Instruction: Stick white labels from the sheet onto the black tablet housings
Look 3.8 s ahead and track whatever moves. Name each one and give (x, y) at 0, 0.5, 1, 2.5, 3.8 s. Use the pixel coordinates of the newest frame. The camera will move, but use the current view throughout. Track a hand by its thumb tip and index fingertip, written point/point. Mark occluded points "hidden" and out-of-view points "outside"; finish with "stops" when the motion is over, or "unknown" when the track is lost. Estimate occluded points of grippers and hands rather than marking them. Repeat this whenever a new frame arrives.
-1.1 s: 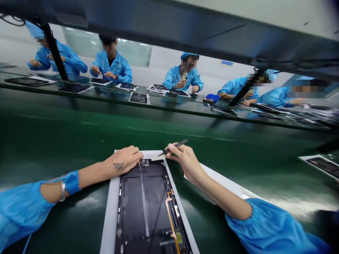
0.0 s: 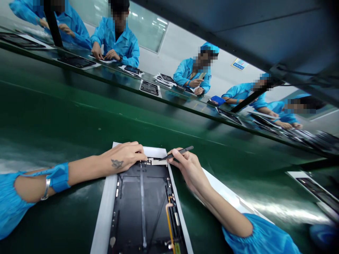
black tweezers: (177, 153) (177, 153) (176, 153) (184, 156) (177, 184)
left hand: (137, 156)/(144, 163) (138, 156)/(145, 163) (138, 157)/(150, 162) (138, 157)/(149, 161) (136, 157)/(154, 164)
right hand: (172, 149)/(171, 158) (171, 149)/(171, 158) (170, 150)/(168, 156) (176, 153)/(172, 159) (168, 178)/(161, 174)

